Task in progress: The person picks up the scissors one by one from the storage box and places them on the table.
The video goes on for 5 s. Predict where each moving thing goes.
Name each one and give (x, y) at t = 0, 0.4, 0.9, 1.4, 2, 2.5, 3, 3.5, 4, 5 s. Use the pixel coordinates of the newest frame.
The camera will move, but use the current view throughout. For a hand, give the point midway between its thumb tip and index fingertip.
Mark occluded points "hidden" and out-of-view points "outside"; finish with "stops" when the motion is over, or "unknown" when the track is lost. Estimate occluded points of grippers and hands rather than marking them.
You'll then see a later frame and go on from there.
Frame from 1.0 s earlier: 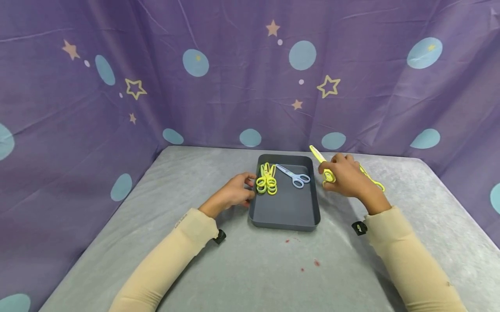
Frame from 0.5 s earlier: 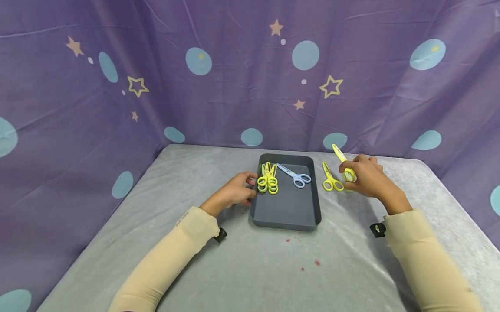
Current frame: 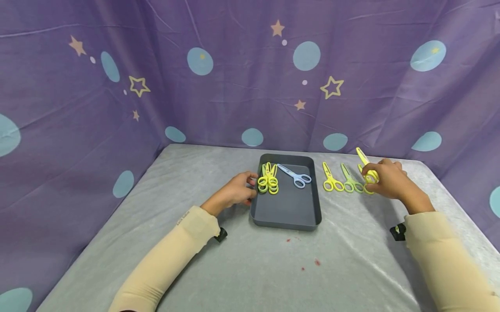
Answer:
yellow scissors: (368, 168) (381, 169) (388, 175) (387, 179) (386, 178) (387, 180) (388, 182) stops
right hand: (358, 181) (370, 183) (378, 188) (380, 191) (379, 187) (359, 179) (335, 175) (311, 175) (290, 178) (265, 188)

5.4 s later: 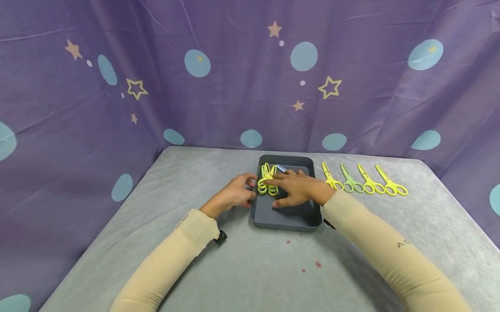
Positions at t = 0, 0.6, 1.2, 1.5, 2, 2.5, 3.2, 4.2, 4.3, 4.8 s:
yellow scissors: (268, 177) (282, 180) (277, 180) (277, 180) (278, 180) (279, 179) (279, 177) (283, 172) (286, 171) (300, 168)
right hand: (262, 193) (276, 196) (265, 190) (267, 191) (270, 191) (270, 192) (272, 191) (280, 187) (282, 187) (295, 183)

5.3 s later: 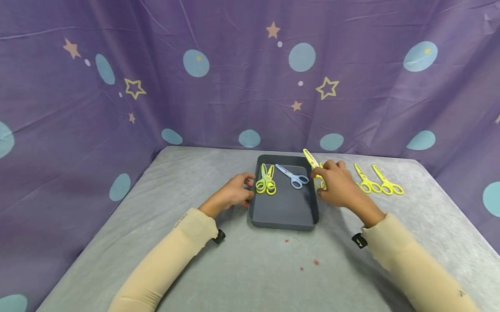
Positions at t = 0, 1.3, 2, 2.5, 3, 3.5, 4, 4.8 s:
yellow scissors: (316, 167) (336, 197) (338, 205) (338, 207) (338, 209) (340, 213) stops
right hand: (310, 184) (327, 214) (328, 222) (329, 224) (325, 216) (323, 195) (312, 180) (284, 176)

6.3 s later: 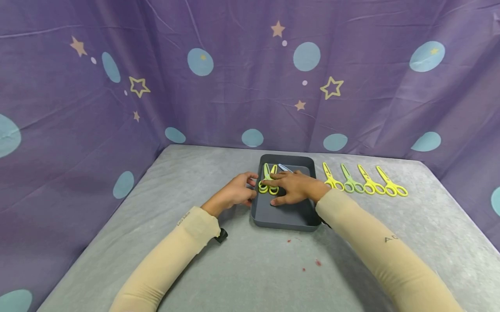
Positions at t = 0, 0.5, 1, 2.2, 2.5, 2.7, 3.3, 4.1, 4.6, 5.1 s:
light green scissors: (267, 179) (268, 179) (272, 182) (273, 185) (273, 185) (273, 185) (274, 185) (275, 185) (276, 184) (280, 178)
right hand: (260, 192) (263, 193) (267, 197) (264, 194) (261, 197) (261, 200) (265, 199) (269, 197) (272, 197) (275, 192)

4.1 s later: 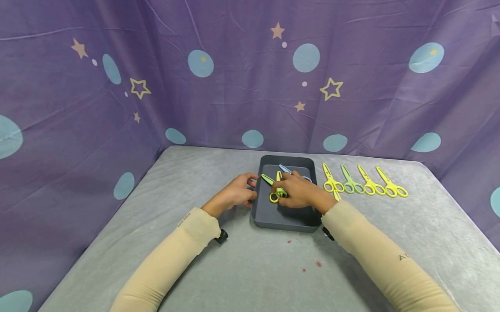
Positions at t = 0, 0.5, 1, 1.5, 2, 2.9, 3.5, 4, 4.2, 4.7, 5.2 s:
light green scissors: (275, 185) (276, 185) (280, 179) (289, 173) (303, 169) (334, 175) (354, 190) (366, 200) (366, 203) (366, 208) (366, 210)
right hand: (269, 197) (272, 198) (275, 193) (283, 189) (297, 186) (326, 191) (344, 203) (356, 215) (356, 219) (356, 225) (356, 227)

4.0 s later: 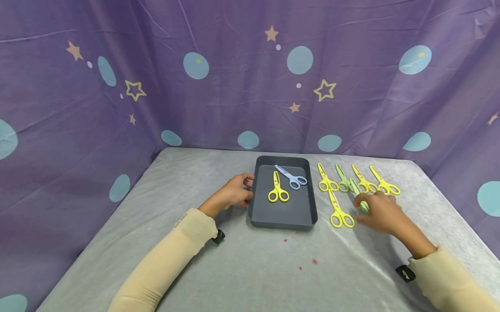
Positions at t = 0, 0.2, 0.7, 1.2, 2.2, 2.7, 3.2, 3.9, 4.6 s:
light green scissors: (359, 198) (359, 200) (359, 205) (360, 208) (363, 214) stops
right hand: (350, 213) (350, 217) (350, 223) (350, 224) (337, 199) (319, 187) (297, 184) (275, 186) (266, 194)

